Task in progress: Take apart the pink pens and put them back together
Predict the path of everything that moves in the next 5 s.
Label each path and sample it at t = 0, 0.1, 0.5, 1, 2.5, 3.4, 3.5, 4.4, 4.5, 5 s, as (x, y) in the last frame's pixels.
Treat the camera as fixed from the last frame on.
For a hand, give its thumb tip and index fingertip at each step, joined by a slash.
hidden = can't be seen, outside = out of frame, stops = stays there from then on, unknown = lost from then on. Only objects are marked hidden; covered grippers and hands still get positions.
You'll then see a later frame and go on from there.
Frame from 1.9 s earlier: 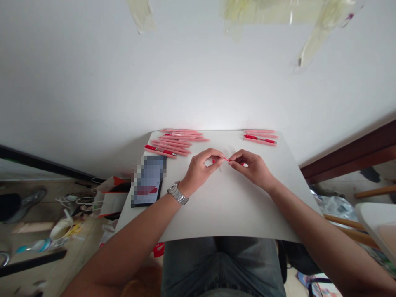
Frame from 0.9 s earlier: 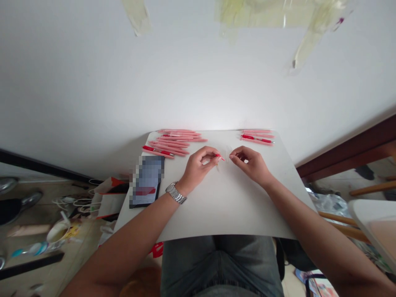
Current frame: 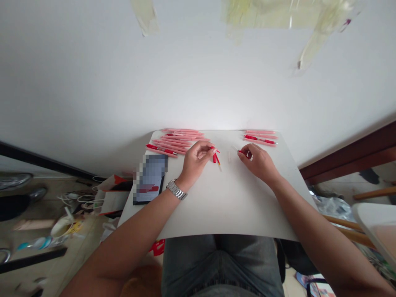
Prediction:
clear pen barrel with red grip: (245, 153) (244, 155) (233, 159) (232, 158) (228, 156) (218, 153) (217, 153) (206, 152) stops
left hand: (217, 151)/(214, 148) (216, 149)/(212, 147) (216, 150)/(211, 147) (220, 154)/(216, 151) (222, 157)/(223, 149) (216, 151)/(217, 148) (215, 150)/(217, 147) (214, 149)/(210, 147) stops
right hand: (240, 154)/(243, 156) (238, 154)/(240, 155) (232, 161)/(233, 161) (231, 161)/(233, 161) (230, 161)/(231, 160) (238, 151)/(238, 154) (237, 151)/(238, 154) (222, 166)/(225, 167) (220, 168)/(224, 168) (229, 167)/(229, 170)

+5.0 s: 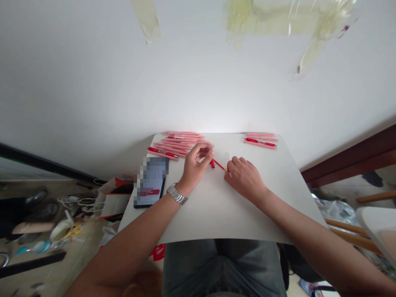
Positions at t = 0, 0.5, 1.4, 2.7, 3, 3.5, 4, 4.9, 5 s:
clear pen barrel with red grip: (206, 155) (206, 155) (202, 152) (220, 166) (219, 167) (218, 167) (221, 173) stops
red ink refill: (221, 167) (225, 160) (240, 153) (240, 155) (236, 157) (233, 158) (234, 159) stops
left hand: (215, 152)/(213, 149) (215, 152)/(213, 149) (210, 148)/(210, 146) (228, 166)/(229, 163) (228, 166)/(229, 165) (229, 164)/(231, 167) (229, 164)/(231, 172) (231, 167)/(231, 173) (231, 167)/(230, 173)
right hand: (230, 170)/(230, 173) (233, 170)/(233, 171) (234, 162)/(237, 160) (235, 159)/(232, 159) (239, 156)/(230, 160) (240, 154)/(234, 157) (240, 153)/(234, 159) (237, 156)/(236, 163) (237, 157)/(236, 162)

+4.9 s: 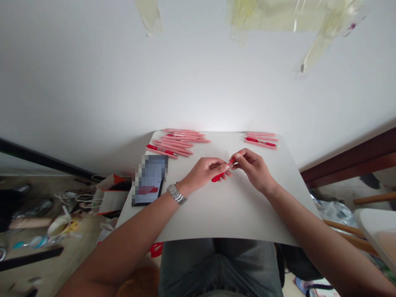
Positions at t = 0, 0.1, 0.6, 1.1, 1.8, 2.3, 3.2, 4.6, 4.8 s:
clear pen barrel with red grip: (222, 172) (222, 173) (221, 173) (221, 171) (221, 173) (222, 173) (218, 166) (219, 158) (216, 157)
red ink refill: (235, 160) (235, 160) (235, 159) (235, 159) (234, 160) (235, 160) (235, 160) (248, 150) (246, 151)
left hand: (230, 166)/(230, 172) (230, 167)/(230, 172) (231, 166)/(230, 172) (230, 165)/(230, 170) (230, 166)/(230, 171) (230, 167)/(230, 169) (230, 168)/(230, 165) (222, 158)/(220, 154) (218, 153)/(216, 147)
right hand: (237, 155)/(236, 162) (237, 156)/(236, 162) (237, 156)/(234, 161) (239, 154)/(235, 161) (238, 156)/(235, 161) (236, 156)/(236, 162) (241, 154)/(237, 160) (259, 143)/(251, 150) (255, 145)/(247, 149)

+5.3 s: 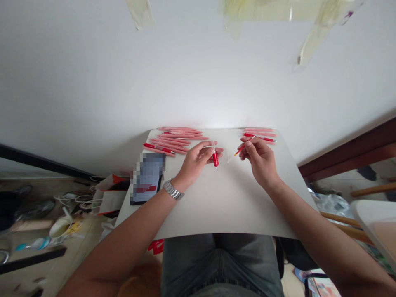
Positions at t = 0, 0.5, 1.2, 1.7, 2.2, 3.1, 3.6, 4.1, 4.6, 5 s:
clear pen barrel with red grip: (215, 156) (218, 162) (220, 168) stops
red ink refill: (242, 148) (243, 146) (234, 153) (233, 156) (231, 157) (233, 155) stops
left hand: (215, 149)/(216, 145) (222, 157)/(224, 150) (226, 163)/(228, 160) (228, 165)/(229, 162) (227, 165)/(228, 164) (227, 162)/(228, 165) (227, 164)/(231, 167) (227, 163)/(230, 163) stops
right hand: (248, 142)/(243, 143) (253, 140)/(247, 143) (242, 147)/(235, 153) (239, 149)/(234, 153) (237, 150)/(231, 155) (240, 147)/(235, 155) (240, 147)/(231, 151) (245, 144)/(236, 149) stops

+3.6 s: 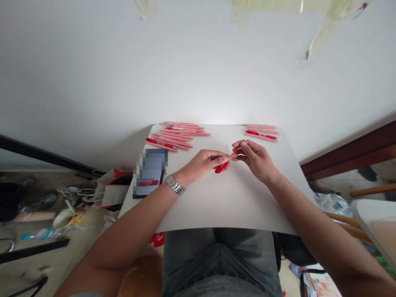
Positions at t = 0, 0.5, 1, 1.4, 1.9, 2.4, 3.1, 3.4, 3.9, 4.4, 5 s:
clear pen barrel with red grip: (223, 165) (222, 164) (223, 163) (223, 164) (207, 141) (204, 137) (203, 137) (206, 139) (218, 155) (219, 157) (218, 160)
red ink refill: (236, 151) (238, 149) (239, 149) (236, 150) (247, 145) (246, 146) (246, 146) (246, 149) (247, 149) (245, 155) (245, 146)
left hand: (229, 159)/(233, 163) (229, 159)/(232, 159) (230, 159)/(232, 160) (230, 159)/(231, 160) (208, 138)/(208, 130) (206, 137)/(205, 131) (206, 133)/(201, 123) (209, 135)/(204, 124) (221, 150)/(219, 144) (221, 151)/(221, 147) (224, 155)/(227, 151)
right hand: (243, 143)/(234, 147) (248, 140)/(239, 145) (248, 141)/(240, 146) (247, 141)/(240, 147) (258, 134)/(251, 143) (257, 135)/(249, 143) (256, 135)/(248, 144) (252, 137)/(244, 143) (249, 138)/(240, 143) (239, 145)/(239, 144) (251, 137)/(249, 140)

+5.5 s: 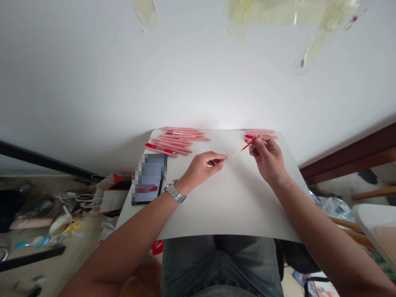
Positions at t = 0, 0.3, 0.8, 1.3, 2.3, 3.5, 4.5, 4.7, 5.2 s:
red ink refill: (246, 147) (243, 148) (234, 154) (232, 156) (228, 153) (227, 154) (245, 153) stops
right hand: (256, 139)/(257, 143) (254, 140)/(255, 144) (242, 150)/(243, 151) (240, 151)/(240, 154) (243, 147)/(239, 150) (234, 151)/(233, 152) (242, 147)/(242, 147) (241, 150)/(240, 151) (240, 152)/(239, 151)

